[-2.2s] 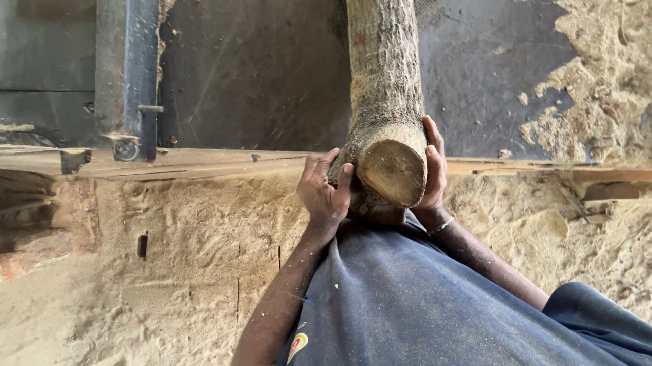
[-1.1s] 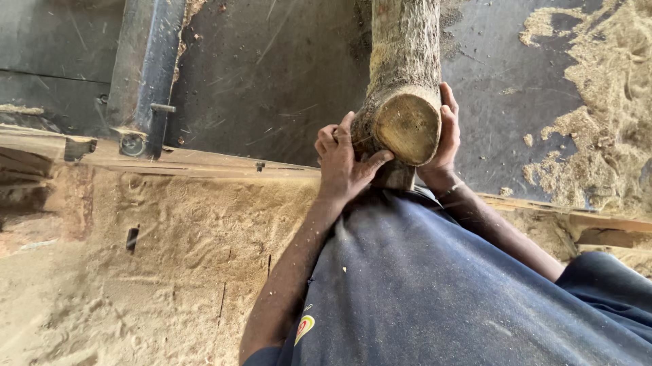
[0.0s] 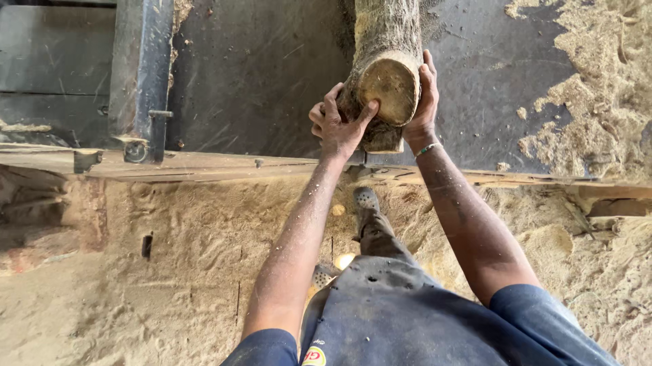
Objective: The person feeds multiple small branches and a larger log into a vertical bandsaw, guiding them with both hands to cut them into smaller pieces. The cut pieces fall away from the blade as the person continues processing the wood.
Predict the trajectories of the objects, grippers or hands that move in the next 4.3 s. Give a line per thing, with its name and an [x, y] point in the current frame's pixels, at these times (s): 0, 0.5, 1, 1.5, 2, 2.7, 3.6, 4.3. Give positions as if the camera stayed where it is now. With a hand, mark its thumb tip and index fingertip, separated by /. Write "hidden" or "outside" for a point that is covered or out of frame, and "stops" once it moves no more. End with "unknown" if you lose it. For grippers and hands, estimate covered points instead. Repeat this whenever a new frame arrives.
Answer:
thick log with forked knobby end: [387, 66] [392, 39] [385, 29] [362, 31] [362, 6] outside hidden outside
left hand: [376, 105]/[341, 86] [379, 74]/[344, 59] [371, 43]/[333, 29] [339, 55]/[312, 44] [339, 31]/[311, 23] [333, 7]/[314, 2] [341, 145]/[347, 142] [415, 208]/[418, 201]
right hand: [430, 69]/[429, 47] [434, 36]/[429, 18] [428, 10]/[415, 1] [400, 44]/[398, 36] [397, 30]/[407, 9] [395, 23]/outside [549, 118]/[545, 109] outside

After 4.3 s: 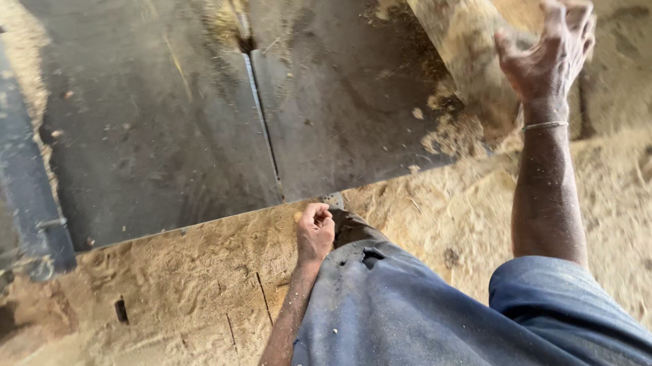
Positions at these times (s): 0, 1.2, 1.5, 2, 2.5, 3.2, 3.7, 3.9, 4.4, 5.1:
thick log with forked knobby end: [489, 51] [511, 77] stops
slim pale log with red marks: hidden [382, 153] [348, 177] [290, 231] [293, 234] [275, 205] [262, 170] [260, 151] [255, 99] [264, 69]
left hand: [328, 216]/[329, 209] [380, 228]/[343, 202] [336, 269]/[308, 226] [318, 328]/[295, 303] [323, 308]/[297, 284] [356, 314]/[324, 265] [349, 271]/[316, 212] [341, 240]/[309, 183] [322, 152]/[287, 104] [279, 179]/[265, 174]
right hand: [513, 43]/[543, 7] [402, 223]/[418, 191] [367, 252]/[378, 222] [354, 305]/[355, 270] [356, 342]/[354, 303] [331, 281]/[325, 260] [310, 235]/[304, 217] [304, 205]/[300, 188] [288, 123]/[287, 120] [281, 32]/[277, 39]

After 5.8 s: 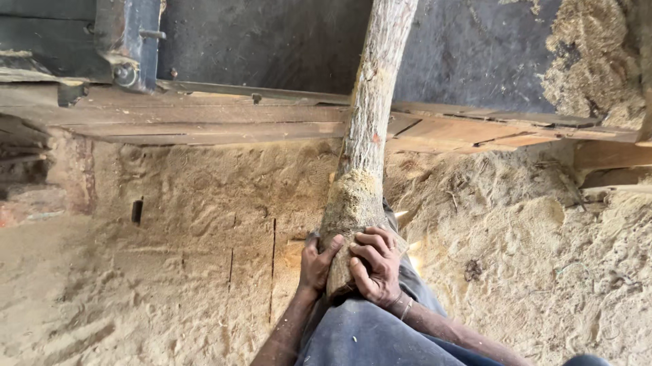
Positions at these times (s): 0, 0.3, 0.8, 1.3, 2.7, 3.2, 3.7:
slim pale log with red marks: [367, 142] [365, 142] [376, 103] [377, 59] outside outside outside
left hand: [339, 238]/[336, 237] [343, 232]/[339, 231] [361, 169]/[350, 177] [343, 93]/[316, 121] [344, 49]/[343, 45] [341, 62]/[340, 55] [345, 66]/[334, 67]
right hand: [352, 261]/[353, 247] [358, 253]/[357, 241] [388, 182]/[388, 179] [399, 99]/[401, 90] outside unknown

